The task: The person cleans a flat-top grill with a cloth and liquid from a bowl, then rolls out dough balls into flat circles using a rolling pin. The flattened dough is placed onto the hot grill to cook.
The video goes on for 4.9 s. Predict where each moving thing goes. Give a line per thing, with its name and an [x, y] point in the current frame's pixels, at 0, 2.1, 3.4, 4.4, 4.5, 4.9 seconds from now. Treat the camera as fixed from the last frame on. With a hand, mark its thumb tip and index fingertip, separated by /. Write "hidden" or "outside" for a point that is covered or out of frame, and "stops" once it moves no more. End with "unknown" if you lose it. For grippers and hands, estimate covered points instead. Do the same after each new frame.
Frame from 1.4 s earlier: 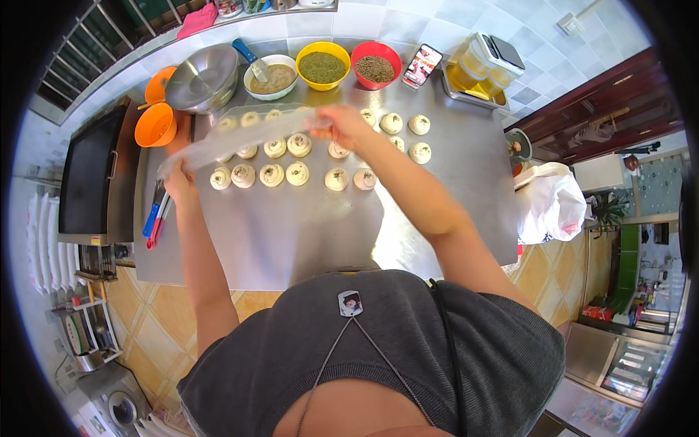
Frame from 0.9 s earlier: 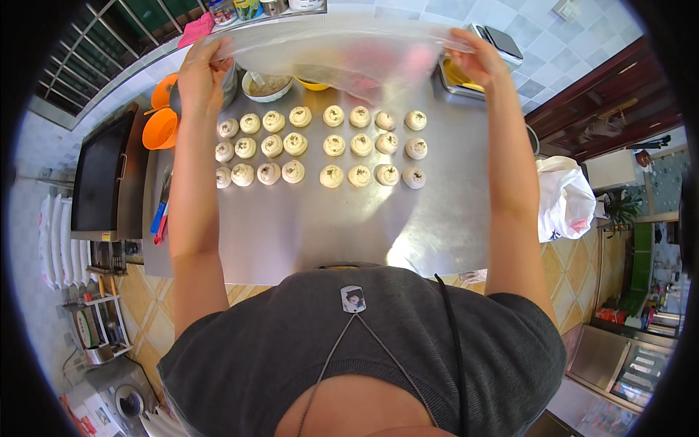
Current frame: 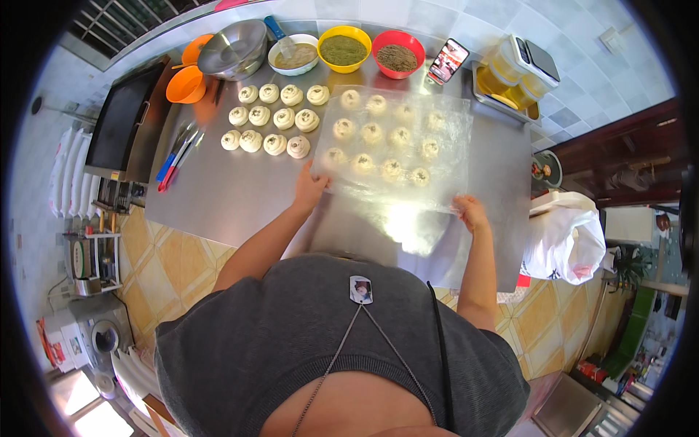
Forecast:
clear plastic sheet: [393, 147] [360, 136] [360, 136] hidden hidden hidden
left hand: [325, 179]/[311, 161] outside [186, 266]/[184, 264] [213, 302]/[215, 300] [249, 321]/[251, 321] [271, 324]/[276, 323]
right hand: [455, 197]/[455, 199] [95, 285]/[70, 291] [239, 183]/[243, 170] [170, 192]/[167, 190] [158, 196]/[155, 194] [145, 194]/[142, 192]

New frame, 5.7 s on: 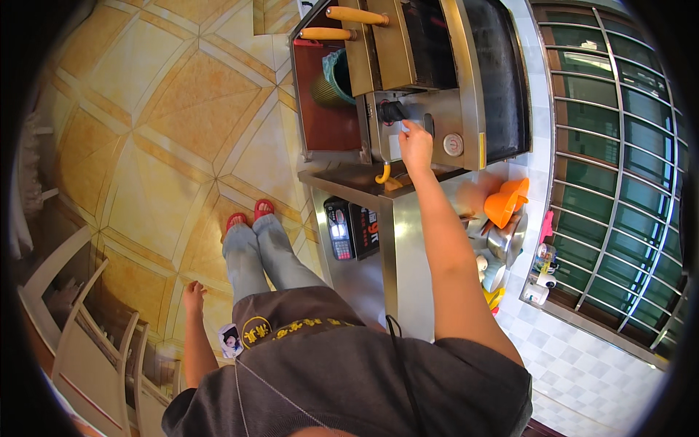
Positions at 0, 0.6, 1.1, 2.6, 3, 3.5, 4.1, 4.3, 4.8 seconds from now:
upper grill drawer with wooden handle: [393, 33] [393, 33] [393, 33] [393, 33] [393, 33] [393, 33] [386, 30] [382, 19] [368, 21]
lower grill drawer with wooden handle: [359, 42] [359, 42] [359, 42] [359, 42] [359, 42] [359, 42] [354, 47] [349, 39] [341, 39]
black control knob: hidden hidden [379, 20] outside outside outside outside outside hidden
left hand: [197, 282]/[198, 280] [180, 247]/[180, 247] [157, 151]/[158, 152] [363, 16]/[376, 9] [364, 17]/[374, 11] [363, 16]/[374, 8] [311, 68]/[300, 76] [301, 60]/[297, 66] [302, 50]/[296, 54]
right hand: [402, 131]/[403, 121] [370, 194]/[368, 184] [296, 161]/[296, 156] [262, 155]/[269, 152] [262, 158]/[270, 154] [265, 157]/[273, 150] [344, 40]/[322, 50] [338, 25]/[316, 34] [292, 65]/[280, 77]

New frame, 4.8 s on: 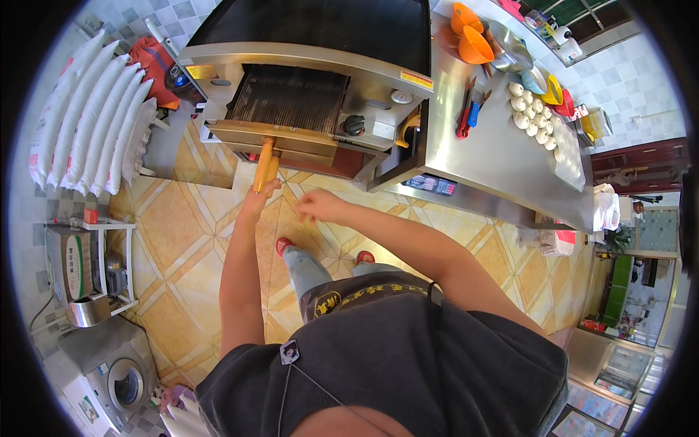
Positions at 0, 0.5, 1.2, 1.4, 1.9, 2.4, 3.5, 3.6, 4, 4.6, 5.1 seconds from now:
left hand: [276, 182]/[276, 183] [233, 180]/[249, 183] [224, 193]/[250, 196] [227, 194]/[251, 198] [228, 195]/[254, 197] [228, 196]/[252, 197] [209, 200]/[224, 203] [187, 200]/[195, 202] [343, 83]/[326, 64] [490, 140]/[488, 125] [488, 151]/[482, 135]
right hand: [294, 206]/[299, 213] [401, 196]/[399, 195] [368, 128]/[363, 120] [360, 123]/[357, 120] [359, 123]/[357, 124] [357, 122]/[357, 124] [460, 162]/[460, 150] [480, 158]/[482, 147] [508, 150]/[507, 143] [550, 162]/[548, 161] [556, 134]/[552, 132]

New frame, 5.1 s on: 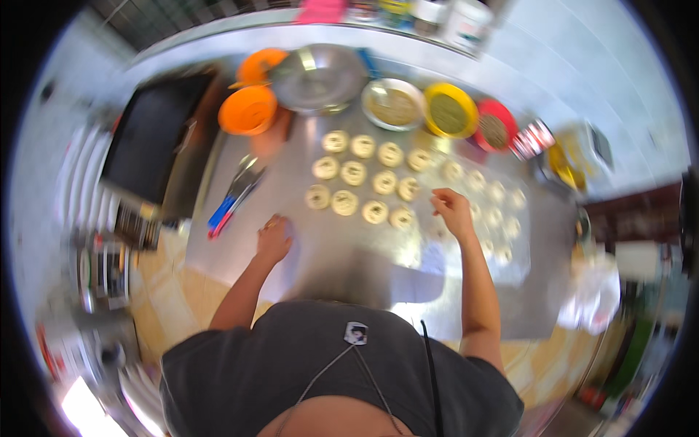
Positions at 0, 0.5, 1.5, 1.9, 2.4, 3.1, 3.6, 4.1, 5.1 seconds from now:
orange plastic bowl: [262, 68] [262, 68] [262, 68] [262, 68] [262, 68] [269, 69] [173, 88] [101, 186] [90, 225]
yellow-handled brush: hidden hidden [246, 81] [258, 81] [256, 81] [258, 74] [160, 95] [102, 195] [91, 235]
brown stained cloth: [272, 70] [272, 70] [281, 73] [275, 57] [280, 52] [268, 52] [180, 67] [155, 141] [192, 95]
left hand: [288, 239]/[284, 220] [244, 180]/[233, 165] [254, 87]/[252, 85] [251, 83]/[252, 79] [237, 101]/[236, 106] [263, 73]/[264, 79] [167, 93]/[172, 100] [101, 200]/[105, 198] [87, 246]/[89, 243]
right hand: [432, 199]/[431, 193] [302, 103]/[296, 93] [286, 72]/[291, 69] [277, 53]/[282, 46] [284, 52]/[288, 49] [274, 53]/[278, 51] [183, 63]/[183, 63] [160, 144]/[160, 141] [192, 106]/[195, 103]

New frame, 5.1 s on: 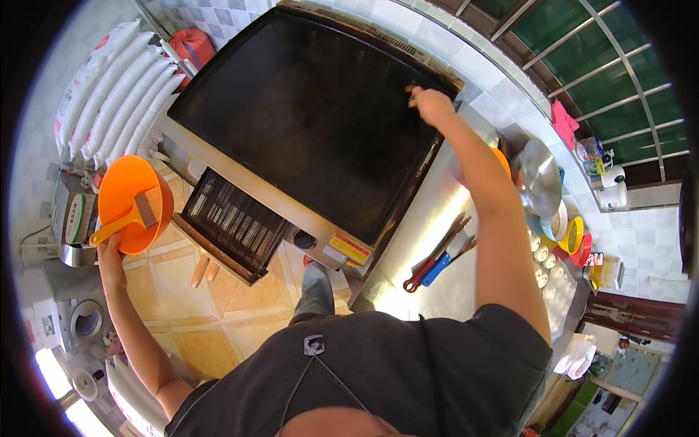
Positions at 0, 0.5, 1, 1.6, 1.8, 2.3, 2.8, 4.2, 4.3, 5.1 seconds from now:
orange plastic bowl: [135, 203] [149, 195] [179, 159] [184, 96] [173, 98] [134, 121] [105, 221] [120, 281] [122, 284] [127, 261]
yellow-handled brush: [129, 217] [140, 209] [167, 172] [167, 108] [151, 110] [128, 126] [102, 225] [115, 285] [117, 288] [121, 264]
brown stained cloth: [413, 93] [413, 83] [346, 106] [206, 93] [198, 96] [224, 57] [216, 118] [247, 84] [294, 41] [357, 54]
left hand: [114, 234]/[116, 225] [127, 220]/[129, 210] [152, 178]/[157, 172] [164, 114]/[170, 122] [158, 113]/[164, 124] [121, 146]/[128, 153] [99, 251]/[104, 252] [118, 309]/[124, 308] [120, 315]/[125, 312] [120, 289]/[124, 281]
right hand: [407, 106]/[408, 103] [410, 94]/[409, 86] [356, 116]/[358, 109] [206, 87]/[212, 79] [195, 96]/[201, 94] [220, 56]/[224, 53] [221, 115]/[221, 112] [259, 77]/[262, 79] [286, 47]/[290, 49] [366, 54]/[369, 48]

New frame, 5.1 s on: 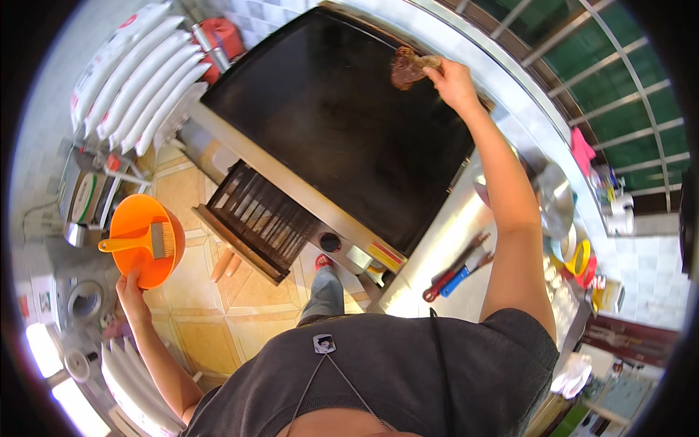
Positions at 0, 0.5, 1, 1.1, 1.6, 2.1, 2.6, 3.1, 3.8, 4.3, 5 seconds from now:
orange plastic bowl: [146, 240] [226, 198] [478, 156] [499, 148] [508, 126] [508, 146] [523, 157] [523, 157] [523, 157] [523, 157] hidden
yellow-handled brush: [139, 243] [220, 198] [474, 157] [496, 147] [506, 125] [507, 142] [523, 151] [523, 151] [523, 151] [523, 151] hidden
brown stained cloth: [411, 68] [410, 144] [563, 137] [580, 153] [546, 187] [543, 168] [529, 170] [529, 170] [529, 170] [529, 170] hidden
wooden rolling pin: hidden hidden [515, 214] [515, 214] [515, 214] [515, 214] [515, 214] [515, 214] [515, 214] [512, 211] [524, 302]
left hand: [134, 267]/[139, 260] [192, 220]/[199, 213] [441, 149]/[438, 161] [469, 139]/[465, 150] [492, 125]/[487, 130] [494, 143]/[490, 148] [501, 186]/[498, 183] [483, 299]/[488, 298] [463, 303]/[474, 283] [501, 226]/[504, 200] [461, 314]/[471, 303]
right hand: [423, 70]/[425, 64] [430, 144]/[427, 142] [572, 144]/[565, 146] [586, 159]/[580, 160] [550, 190]/[550, 185] [548, 174]/[550, 172] [526, 267]/[528, 260] [507, 341]/[507, 336] [511, 324]/[511, 318] [503, 221]/[512, 215] [512, 331]/[514, 327]

